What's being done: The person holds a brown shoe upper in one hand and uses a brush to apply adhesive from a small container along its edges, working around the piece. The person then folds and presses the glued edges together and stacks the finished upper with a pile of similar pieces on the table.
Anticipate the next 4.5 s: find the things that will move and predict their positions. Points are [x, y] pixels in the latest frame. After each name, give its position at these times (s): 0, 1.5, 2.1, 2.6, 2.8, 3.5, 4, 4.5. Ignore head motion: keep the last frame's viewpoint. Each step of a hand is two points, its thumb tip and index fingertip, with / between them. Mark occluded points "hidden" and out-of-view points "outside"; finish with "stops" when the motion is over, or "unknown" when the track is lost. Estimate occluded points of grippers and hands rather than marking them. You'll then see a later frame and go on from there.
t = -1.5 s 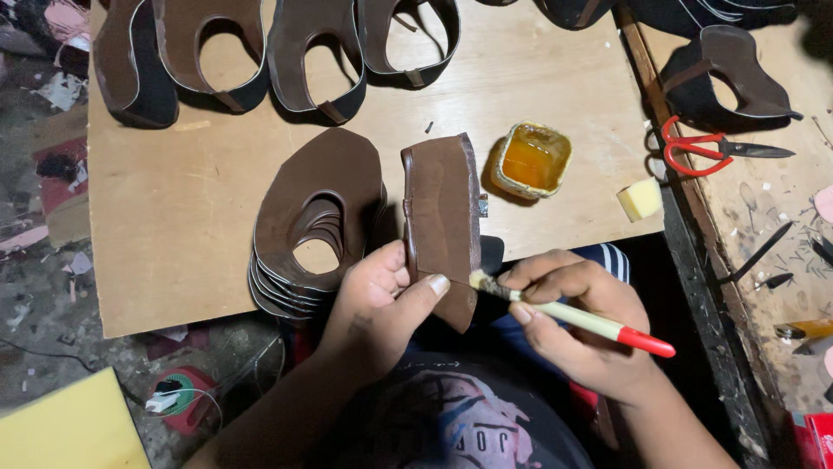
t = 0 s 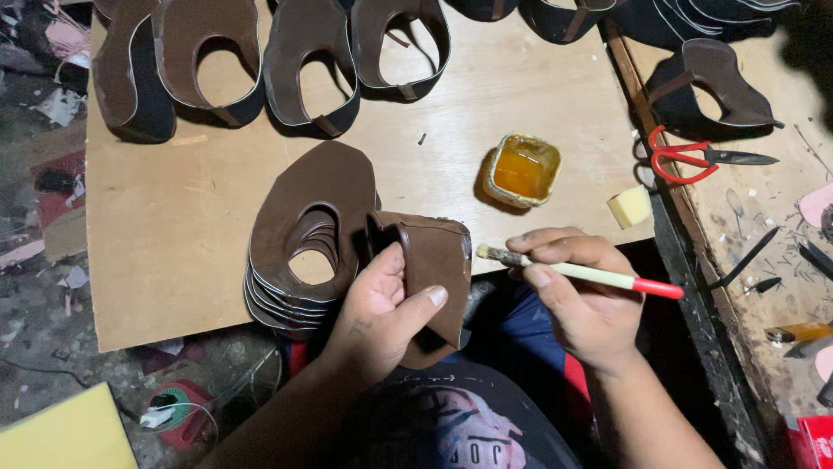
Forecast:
brown shoe upper: [429, 274] [430, 315] [412, 286] [422, 283] [424, 284] [424, 249] [449, 295] [444, 284]
cream brush with red tip: [579, 272] [578, 174] [562, 193] [556, 278] [564, 275] [548, 281] [582, 297] [609, 317]
left hand: [438, 295]/[450, 248] [432, 293]/[448, 260] [419, 260]/[433, 244] [426, 257]/[439, 241] [431, 263]/[440, 253] [457, 282]/[464, 258] [455, 279]/[470, 274] [457, 276]/[465, 277]
right hand: [530, 276]/[534, 261] [551, 185]/[553, 172] [544, 193]/[542, 190] [512, 282]/[515, 265] [512, 277]/[516, 263] [508, 305]/[540, 257] [567, 293]/[544, 272] [568, 305]/[552, 293]

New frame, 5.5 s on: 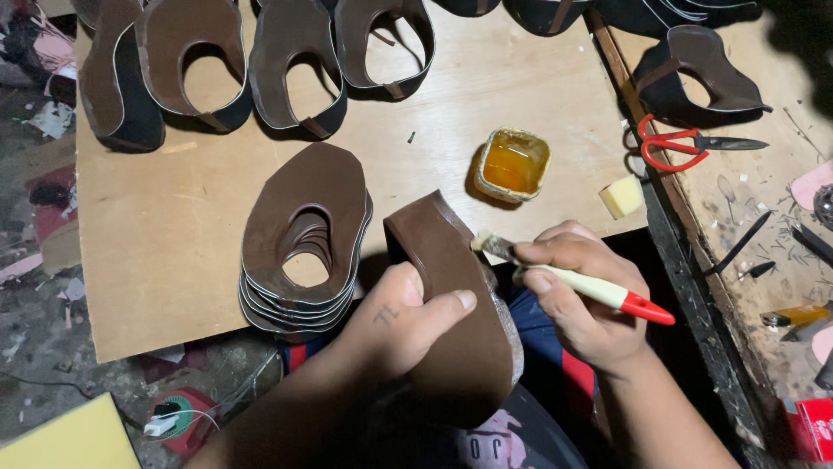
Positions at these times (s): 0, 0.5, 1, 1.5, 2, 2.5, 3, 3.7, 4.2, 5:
brown shoe upper: [456, 300] [416, 270] [415, 265] [425, 279] [413, 263] [423, 276] [412, 257] [418, 239] [419, 249] [409, 239]
cream brush with red tip: [573, 280] [537, 159] [596, 227] [589, 252] [588, 284] [578, 269] [560, 159] [588, 221] [589, 232] [560, 274]
left hand: [469, 295]/[484, 287] [445, 290]/[461, 271] [438, 281]/[456, 274] [445, 296]/[463, 284] [432, 281]/[443, 269] [442, 294]/[453, 296] [434, 301]/[450, 280] [431, 276]/[452, 262] [432, 287]/[456, 277] [428, 277]/[448, 274]
right hand: [540, 272]/[532, 247] [519, 165]/[545, 133] [554, 234]/[549, 219] [533, 258]/[535, 244] [534, 285]/[538, 275] [527, 272]/[530, 259] [539, 168]/[547, 152] [550, 224]/[545, 207] [537, 232]/[536, 218] [510, 280]/[507, 270]

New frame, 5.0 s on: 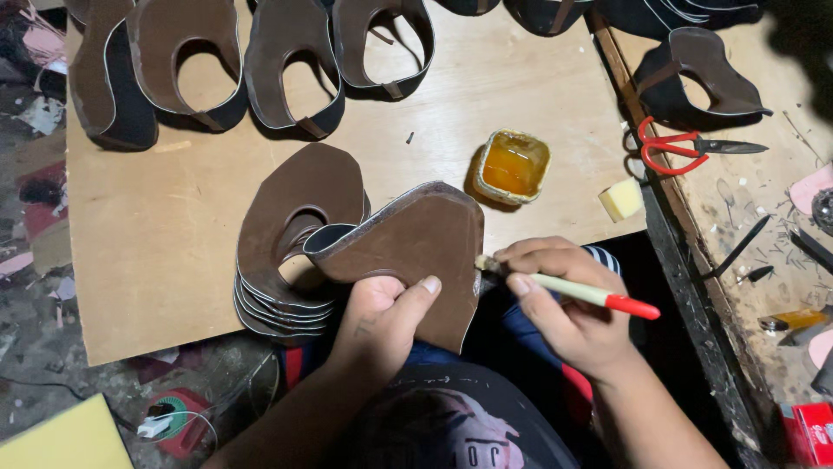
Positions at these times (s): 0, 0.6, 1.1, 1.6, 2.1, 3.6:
cream brush with red tip: [566, 287] [579, 289] [561, 288] [528, 287] [567, 309] [547, 161]
left hand: [430, 287]/[449, 284] [449, 300]/[464, 274] [447, 297]/[461, 284] [448, 283]/[463, 250] [430, 269]/[450, 260] [426, 299]/[422, 218]
right hand: [514, 292]/[511, 281] [550, 288]/[545, 259] [534, 290]/[526, 272] [479, 315]/[521, 262] [545, 298]/[522, 279] [530, 169]/[570, 129]

